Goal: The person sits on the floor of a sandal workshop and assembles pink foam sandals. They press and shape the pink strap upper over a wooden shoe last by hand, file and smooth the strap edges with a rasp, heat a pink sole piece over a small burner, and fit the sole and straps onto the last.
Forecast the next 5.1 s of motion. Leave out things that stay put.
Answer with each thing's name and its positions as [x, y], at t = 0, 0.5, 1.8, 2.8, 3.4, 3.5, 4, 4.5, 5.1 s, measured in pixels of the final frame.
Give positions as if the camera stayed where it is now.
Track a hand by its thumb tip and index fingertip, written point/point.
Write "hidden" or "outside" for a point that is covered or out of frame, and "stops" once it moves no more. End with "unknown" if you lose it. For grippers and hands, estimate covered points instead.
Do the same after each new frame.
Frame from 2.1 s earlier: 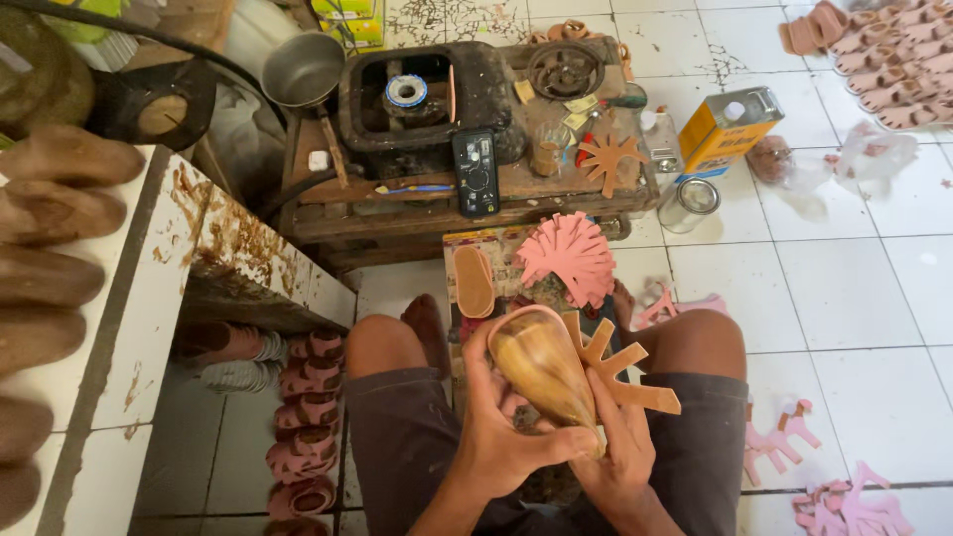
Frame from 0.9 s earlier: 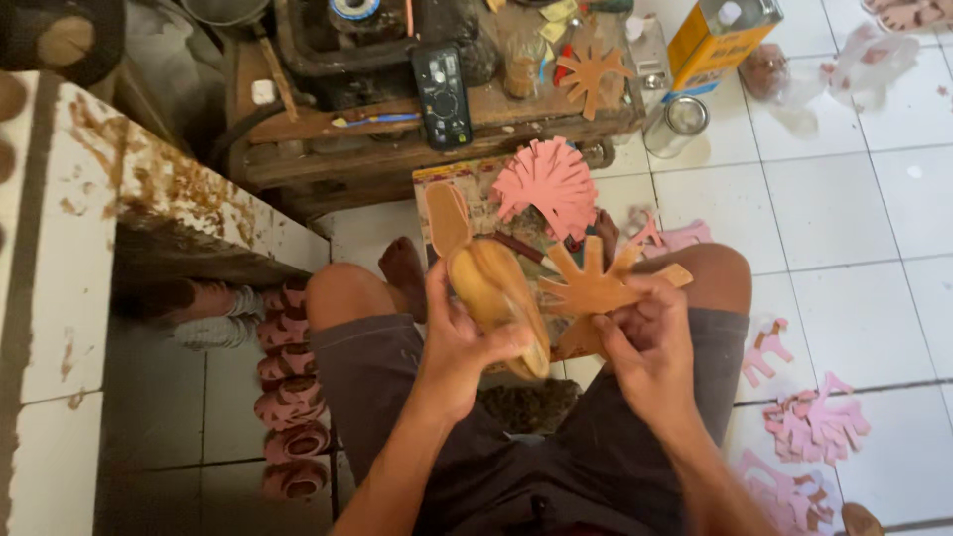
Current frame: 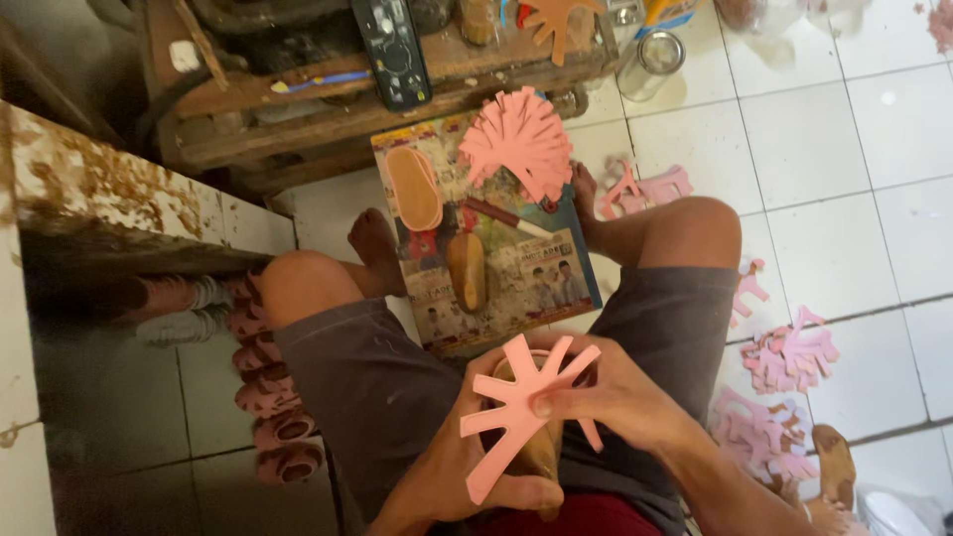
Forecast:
wooden shoe last with pink-edged sole: [536, 439] [544, 495] outside outside outside outside outside outside outside
pink fan-shaped strap upper: [527, 405] [531, 460] [543, 500] [542, 501] [539, 501] [539, 501] [536, 500] [534, 502] [500, 533]
left hand: [549, 494]/[516, 345] outside/[512, 388] [528, 523]/[533, 482] [529, 523]/[529, 485] [524, 520]/[524, 483] [531, 521]/[526, 486] [524, 528]/[524, 482] [526, 535]/[523, 479] outside/[492, 481]
right hand: [534, 404]/[532, 363] [542, 462]/[538, 451] [558, 529]/[538, 483] [557, 532]/[541, 486] [557, 533]/[538, 487] [555, 534]/[537, 489] [555, 530]/[534, 486] [548, 526]/[520, 481] [557, 526]/[551, 524]

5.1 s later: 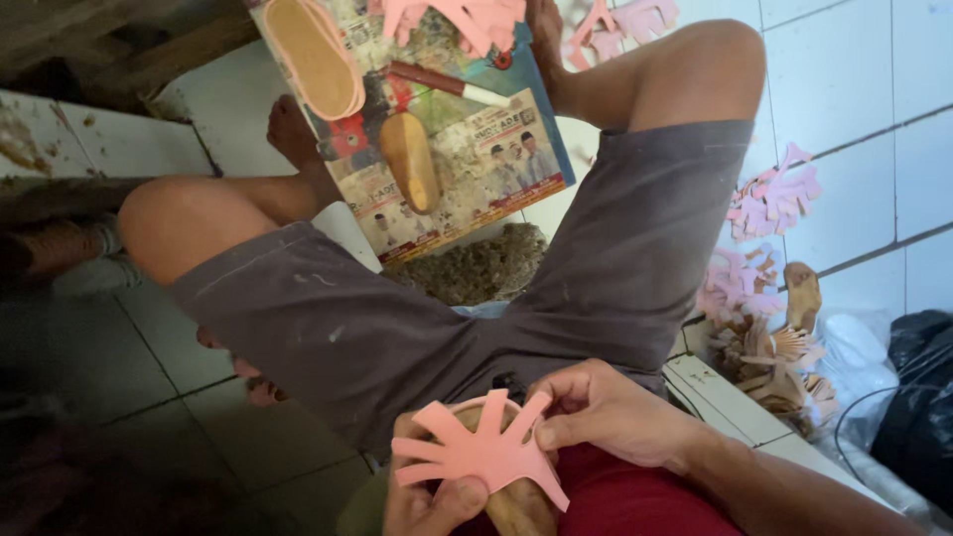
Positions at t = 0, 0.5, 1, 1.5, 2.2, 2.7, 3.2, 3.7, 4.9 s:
wooden shoe last with pink-edged sole: [503, 479] [473, 486] [476, 484] [475, 490] [466, 505] [524, 480] [563, 468] [538, 452] [572, 476]
pink fan-shaped strap upper: [482, 451] [461, 462] [462, 463] [461, 468] [467, 519] [514, 440] [574, 426] [547, 394] [584, 464]
left hand: [472, 476]/[468, 400] [453, 472]/[467, 405] [462, 485]/[472, 421] [440, 479]/[457, 428] [461, 490]/[468, 430] [508, 478]/[508, 396] [529, 453]/[520, 442] [487, 409]/[505, 397] [527, 451]/[542, 377]
right hand: [540, 433]/[534, 430] [571, 471]/[570, 471] [536, 437]/[531, 448] [530, 437]/[514, 451] [515, 497]/[390, 403] [531, 475]/[483, 407] [601, 433]/[555, 386] [571, 407]/[522, 354] [635, 474]/[587, 419]

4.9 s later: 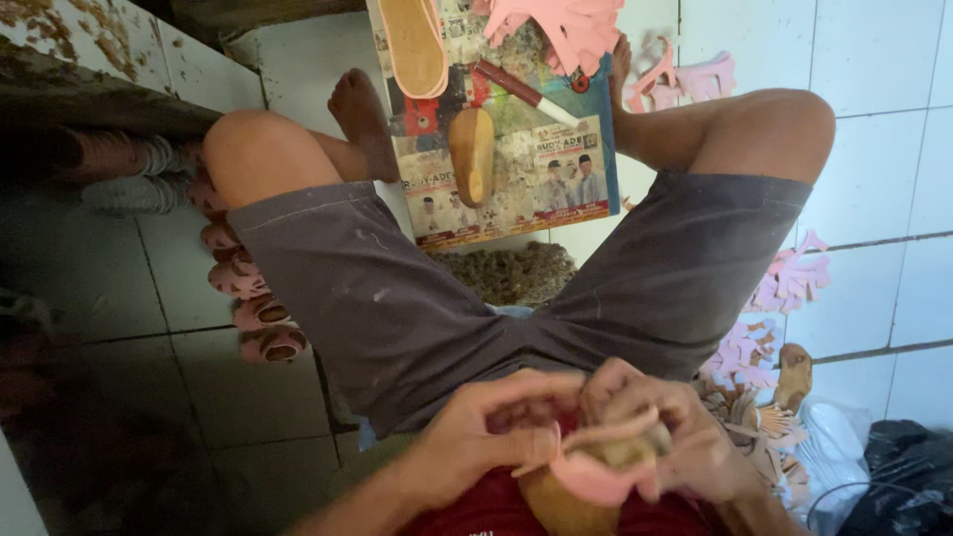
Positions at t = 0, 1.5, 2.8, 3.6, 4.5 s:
wooden shoe last with pink-edged sole: [584, 479] [547, 474] [556, 485] [507, 467] [527, 478]
pink fan-shaped strap upper: [599, 469] [561, 452] [567, 492] [505, 448] [519, 484]
left hand: [548, 444]/[568, 380] [552, 457]/[542, 407] [537, 493]/[544, 452] [478, 451]/[471, 402] [510, 494]/[503, 420]
right hand: [650, 488]/[607, 428] [543, 384]/[556, 395] [606, 498]/[575, 458] [558, 405]/[538, 393] [555, 436]/[432, 376]

